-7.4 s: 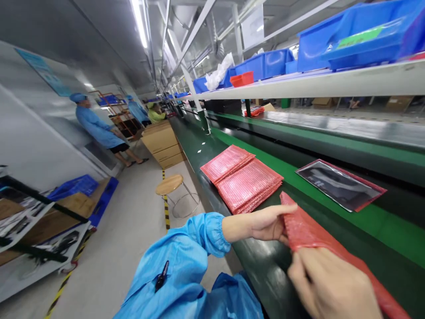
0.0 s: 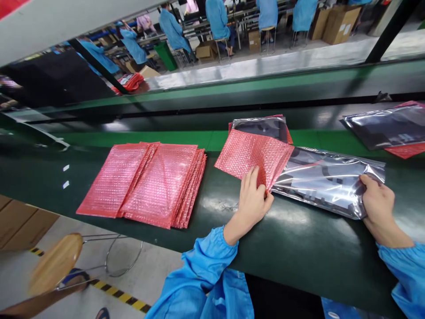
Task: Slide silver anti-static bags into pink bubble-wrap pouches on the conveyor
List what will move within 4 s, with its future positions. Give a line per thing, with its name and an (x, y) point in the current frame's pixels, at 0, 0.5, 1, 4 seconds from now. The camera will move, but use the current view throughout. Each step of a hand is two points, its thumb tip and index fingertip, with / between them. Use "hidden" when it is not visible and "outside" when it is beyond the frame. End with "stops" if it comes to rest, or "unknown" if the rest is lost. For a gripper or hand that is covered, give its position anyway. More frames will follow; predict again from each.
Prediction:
pink bubble-wrap pouch: (254, 158) (259, 145) (259, 166) (254, 178)
silver anti-static bag: (325, 182) (327, 180) (278, 251) hidden
left hand: (266, 192)/(266, 196) (278, 207)/(279, 205) (256, 206)/(251, 202) (183, 187)/(168, 218)
right hand: (358, 178)/(357, 181) (357, 187)/(356, 198) (333, 219)/(323, 208) (294, 158)/(297, 171)

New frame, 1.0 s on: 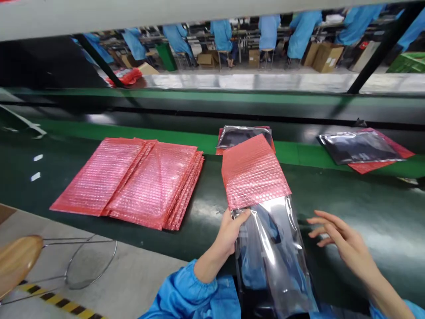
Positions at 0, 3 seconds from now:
left hand: (253, 208)/(247, 205) (189, 184)/(174, 212)
right hand: (321, 224)/(312, 214) (291, 165)/(293, 176)

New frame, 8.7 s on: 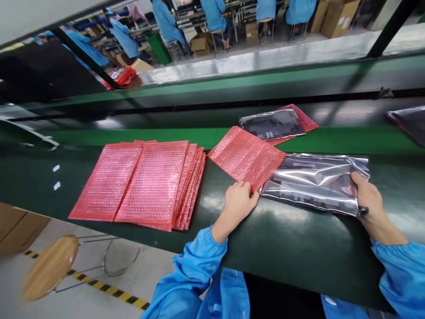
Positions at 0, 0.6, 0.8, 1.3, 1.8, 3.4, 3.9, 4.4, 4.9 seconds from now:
pink bubble-wrap pouch: (247, 157) (244, 163) (244, 152) (267, 186) (279, 206) (277, 197) (160, 171) (152, 188) (152, 188)
silver anti-static bag: (313, 183) (315, 181) (310, 185) (288, 276) (278, 295) hidden hidden hidden hidden
pink bubble-wrap pouch: (300, 121) (300, 121) (300, 121) (300, 121) (300, 121) (300, 121) (300, 121) (300, 121) (242, 128)
silver anti-static bag: (271, 124) (271, 124) (271, 124) (271, 124) (271, 124) (271, 124) (271, 124) (271, 124) (218, 131)
left hand: (253, 191)/(251, 195) (284, 209)/(284, 215) (270, 183)/(267, 181) (265, 231)/(259, 222) (251, 239)/(250, 237) (225, 174)/(256, 205) (125, 199)/(128, 202) (236, 203)/(232, 217) (264, 187)/(260, 193)
right hand: (348, 175)/(347, 183) (347, 179)/(336, 188) (342, 188)/(332, 190) (310, 215)/(306, 218) (311, 273)/(310, 282) (307, 247)/(309, 267) (256, 222)/(249, 225) (265, 166)/(265, 168) (254, 127)/(262, 131)

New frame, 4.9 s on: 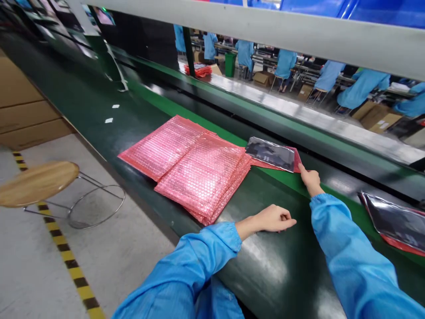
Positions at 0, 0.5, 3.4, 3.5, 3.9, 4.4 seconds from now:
pink bubble-wrap pouch: (292, 162) (285, 177) (341, 201) (342, 200) (355, 206) (329, 192)
silver anti-static bag: (271, 153) (280, 165) hidden hidden (403, 264) (424, 268)
left hand: (295, 226)/(289, 230) (273, 182)/(275, 189) (281, 221)/(278, 226) (281, 221)/(279, 226) (287, 226)/(284, 232) (321, 253)/(310, 257)
right hand: (298, 166)/(301, 173) (286, 173)/(289, 187) unknown

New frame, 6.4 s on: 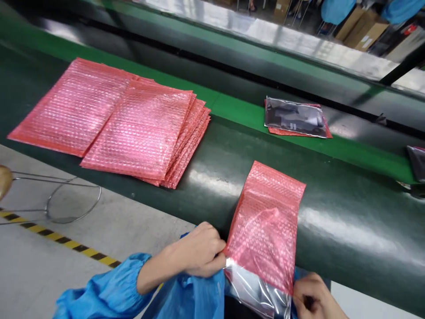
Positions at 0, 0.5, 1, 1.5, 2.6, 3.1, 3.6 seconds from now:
pink bubble-wrap pouch: (267, 226) (401, 189) (328, 195) (233, 148) (132, 131) stops
silver anti-static bag: (258, 288) outside hidden hidden hidden hidden hidden
left hand: (220, 257)/(209, 267) (274, 156)/(261, 189) (280, 140)/(300, 188) (201, 152)/(203, 153) (190, 185)/(185, 213) (262, 161)/(257, 168) (264, 157)/(260, 165)

